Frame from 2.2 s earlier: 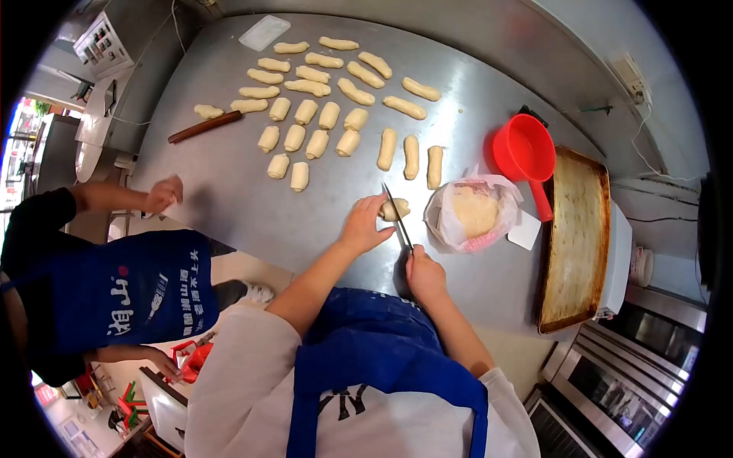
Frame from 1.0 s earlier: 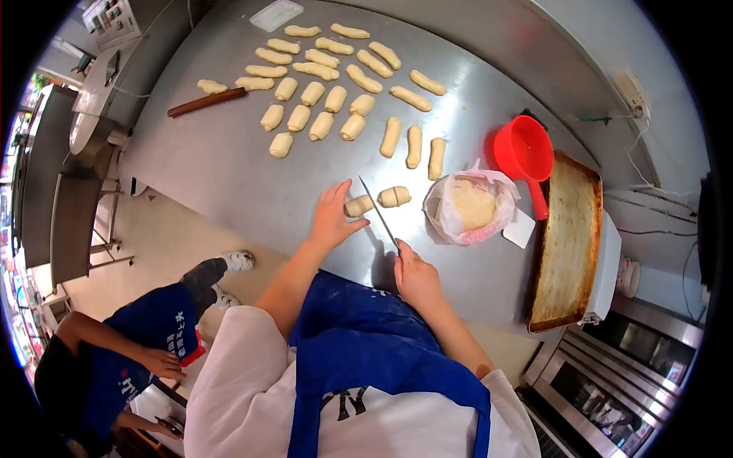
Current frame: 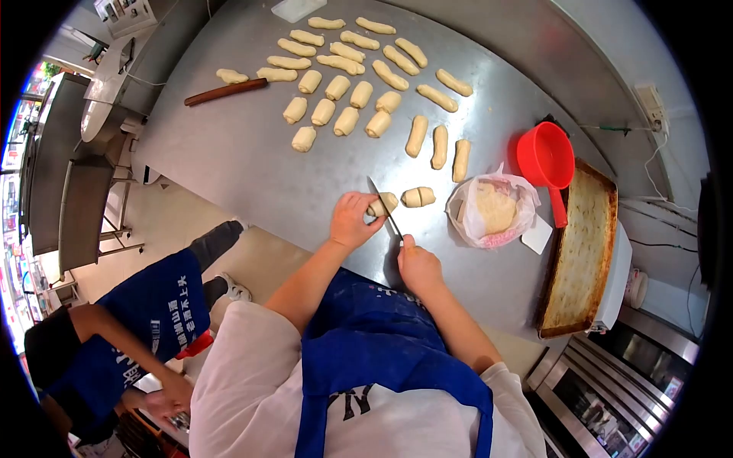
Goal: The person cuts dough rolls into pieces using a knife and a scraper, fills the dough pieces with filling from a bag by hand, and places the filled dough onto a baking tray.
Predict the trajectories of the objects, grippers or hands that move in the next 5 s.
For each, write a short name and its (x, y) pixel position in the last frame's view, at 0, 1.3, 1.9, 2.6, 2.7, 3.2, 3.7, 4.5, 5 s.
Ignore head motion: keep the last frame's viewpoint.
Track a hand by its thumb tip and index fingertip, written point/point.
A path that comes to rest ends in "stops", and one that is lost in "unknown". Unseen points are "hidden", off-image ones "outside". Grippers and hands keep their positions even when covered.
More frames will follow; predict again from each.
kitchen knife: (387, 212) (451, 243) (462, 257) (449, 252) (446, 250) (471, 249) (462, 244) (469, 258) (472, 284)
dough roll half: (301, 144) (299, 144) (431, 241) stops
dough roll half: (307, 133) (305, 133) (441, 238) stops
left hand: (381, 216)/(376, 199) (307, 134)/(305, 139) (434, 256)/(443, 229) (433, 251)/(435, 233) (434, 250)/(436, 233) (435, 257)/(437, 232) (359, 129)/(349, 107) (351, 125)/(336, 109) (354, 124)/(348, 117)
right hand: (403, 251)/(408, 245) (451, 285)/(456, 272) (455, 294)/(460, 279) (444, 289)/(449, 283) (443, 289)/(448, 281) (461, 286)/(466, 273) (460, 288)/(465, 274) (463, 299)/(470, 285) (472, 317)/(477, 307)

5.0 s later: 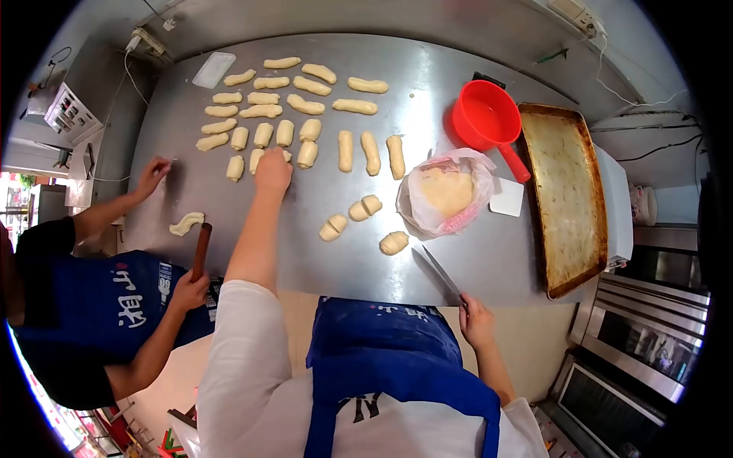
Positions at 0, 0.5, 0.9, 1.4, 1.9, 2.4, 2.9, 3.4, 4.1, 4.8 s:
kitchen knife: (443, 275) (443, 264) (438, 262) (371, 263) (357, 268) (359, 269) (507, 246) (516, 247) stops
dough roll half: (285, 158) (258, 178) (281, 197) (340, 267) (343, 267) (342, 270) (345, 270) (344, 271) (342, 273) (440, 238)
dough roll half: (286, 153) (271, 175) (292, 203) (348, 256) (351, 257) (350, 259) (352, 260) (350, 261) (362, 277) (516, 137)
left hand: (286, 163)/(279, 159) (262, 170)/(250, 169) (264, 195)/(274, 186) (351, 268)/(330, 244) (351, 272)/(338, 263) (353, 274)/(339, 265) (355, 277)/(333, 258) (354, 274)/(335, 263) (346, 281)/(343, 260) (437, 245)/(440, 232)
right hand: (462, 306)/(463, 294) (459, 301)/(462, 287) (449, 295)/(452, 278) (398, 286)/(391, 271) (391, 293)/(387, 281) (391, 289)/(387, 279) (495, 285)/(507, 268) (389, 276)/(376, 264) (363, 285)/(361, 264) (514, 141)/(518, 125)

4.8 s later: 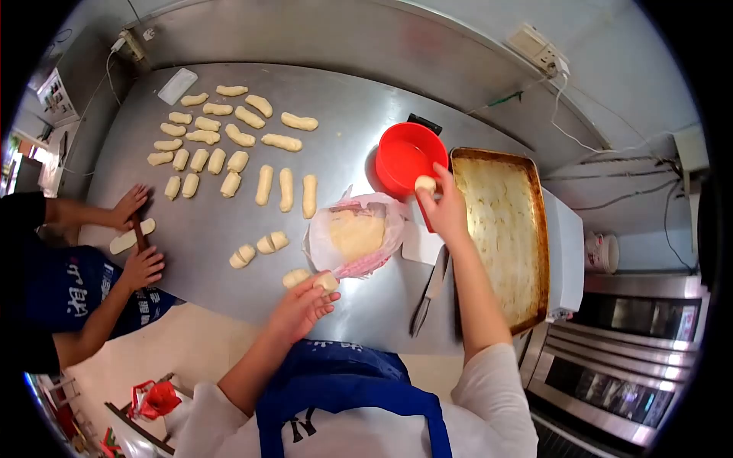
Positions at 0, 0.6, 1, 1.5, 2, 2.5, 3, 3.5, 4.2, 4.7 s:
dough roll half: (325, 282) (349, 255) (344, 235) (359, 241) (345, 232) (368, 251) (392, 271) (481, 314) stops
dough roll half: (425, 184) (407, 160) (418, 152) (373, 236) (377, 230) (371, 224) (444, 291) (479, 332) stops
left hand: (319, 288)/(329, 275) (347, 260)/(345, 242) (335, 234)/(343, 225) (351, 240)/(363, 234) (348, 242)/(350, 227) (348, 239)/(351, 227) (383, 266)/(395, 263) (481, 317)/(490, 311) (477, 320)/(487, 309) (386, 314)/(387, 297)
right hand: (421, 189)/(431, 171) (409, 162)/(408, 161) (418, 154)/(419, 145) (377, 247)/(375, 226) (376, 231)/(375, 218) (375, 226)/(373, 216) (458, 296)/(447, 289) (483, 336)/(493, 327) (475, 336)/(484, 330) (446, 318)/(451, 306)

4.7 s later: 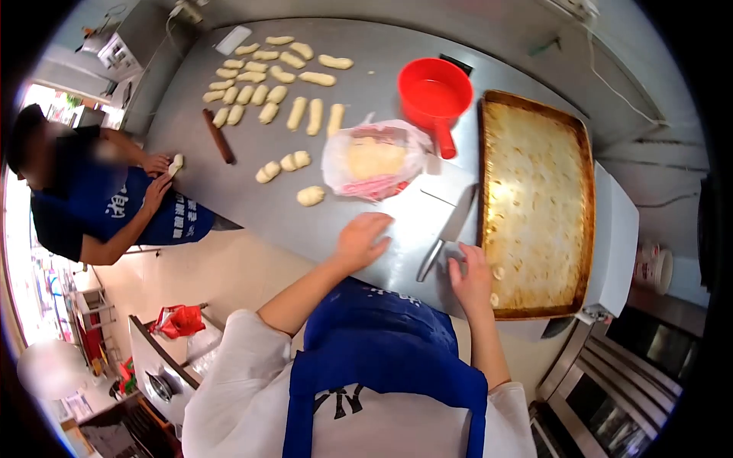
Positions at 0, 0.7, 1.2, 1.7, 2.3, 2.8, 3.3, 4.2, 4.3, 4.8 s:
dough roll half: (305, 198) (302, 210) (328, 204) (337, 161) (351, 155) (359, 143) (356, 149) (371, 157) (385, 165) (528, 291)
dough roll half: (317, 194) (312, 205) (344, 201) (433, 86) (432, 85) (376, 117) (386, 146) (409, 158) (428, 173) (546, 303)
left hand: (386, 240)/(389, 221) (302, 215)/(297, 197) (330, 214)/(332, 189) (330, 158)/(332, 152) (343, 157)/(350, 146) (346, 143)/(361, 139) (355, 160)/(357, 142) (359, 154)/(369, 152) (372, 160)/(391, 163) (520, 294)/(532, 284)
right hand: (453, 261)/(460, 248) (312, 211)/(309, 199) (331, 207)/(338, 185) (428, 86)/(434, 73) (429, 79)/(429, 71) (375, 120)/(371, 105) (380, 151)/(384, 136) (409, 157)/(413, 147) (432, 172)/(434, 162) (545, 305)/(554, 301)

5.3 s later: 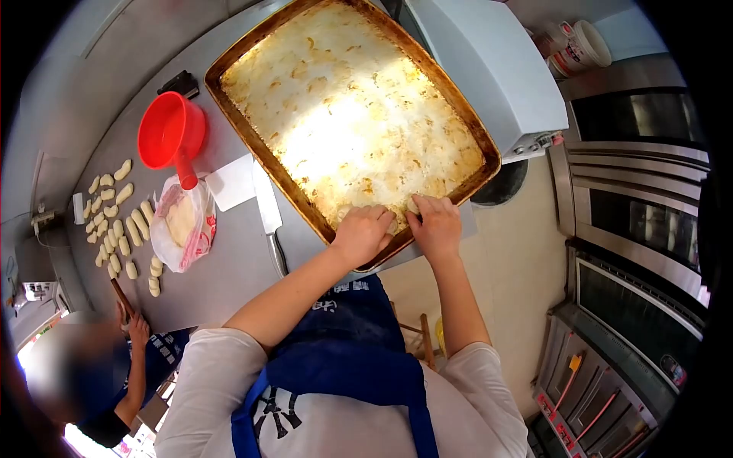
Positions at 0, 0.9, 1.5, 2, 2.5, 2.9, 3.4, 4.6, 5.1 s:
dough roll half: (156, 271) (156, 271) (157, 271) (143, 295) (165, 263) (162, 252) (148, 233) (171, 233) (167, 239)
dough roll half: (157, 262) (157, 262) (157, 264) (146, 282) (147, 149) (176, 131) (162, 135) (174, 218) (189, 213)
left hand: (387, 235)/(392, 219) (230, 283)/(216, 266) (162, 278)/(148, 267) (142, 302)/(135, 289) (158, 273)/(158, 252) (154, 261)/(159, 245) (137, 245)/(143, 228) (172, 240)/(166, 228) (150, 249)/(160, 231)
right hand: (411, 213)/(416, 197) (288, 221)/(287, 201) (156, 265)/(148, 262) (144, 291)/(139, 280) (142, 157)/(137, 143) (168, 135)/(172, 130) (155, 142)/(158, 128) (172, 224)/(166, 216) (182, 213)/(181, 209)

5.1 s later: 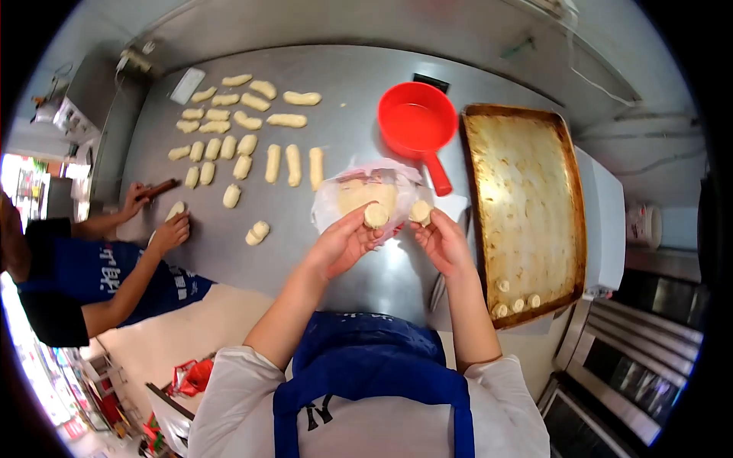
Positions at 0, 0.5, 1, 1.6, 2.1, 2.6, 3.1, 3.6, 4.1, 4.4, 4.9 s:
dough roll half: (376, 215) (519, 273) (568, 282) (564, 289) (561, 289) (561, 289) (561, 289) (561, 289) hidden hidden hidden
dough roll half: (420, 212) (552, 301) (550, 294) hidden hidden (543, 297) (543, 297) (543, 297) hidden hidden hidden
dough roll half: (253, 237) (253, 237) (253, 237) (253, 237) (253, 237) (253, 237) (257, 244) (322, 243) (343, 221) (346, 210) (360, 187)
dough roll half: (261, 228) (261, 228) (261, 228) (261, 228) (261, 228) (261, 228) (262, 238) (354, 237) (409, 120) (411, 116) (410, 122)
left hand: (360, 213)/(376, 203) (525, 279)/(526, 250) (571, 283)/(578, 275) (562, 294)/(569, 290) (498, 309)/(517, 294) (259, 262)/(239, 249) (261, 253)/(253, 239) (322, 253)/(322, 229) (340, 228)/(342, 210) (339, 215)/(342, 196) (342, 190)/(357, 180)
right hand: (432, 212)/(419, 204) (553, 304)/(555, 299) (551, 297)/(563, 291) (553, 323)/(564, 318) (540, 292)/(550, 282) (291, 266)/(284, 252) (262, 245)/(259, 236) (344, 250)/(350, 224) (403, 116)/(407, 113) (405, 114)/(409, 112) (405, 127)/(408, 113)

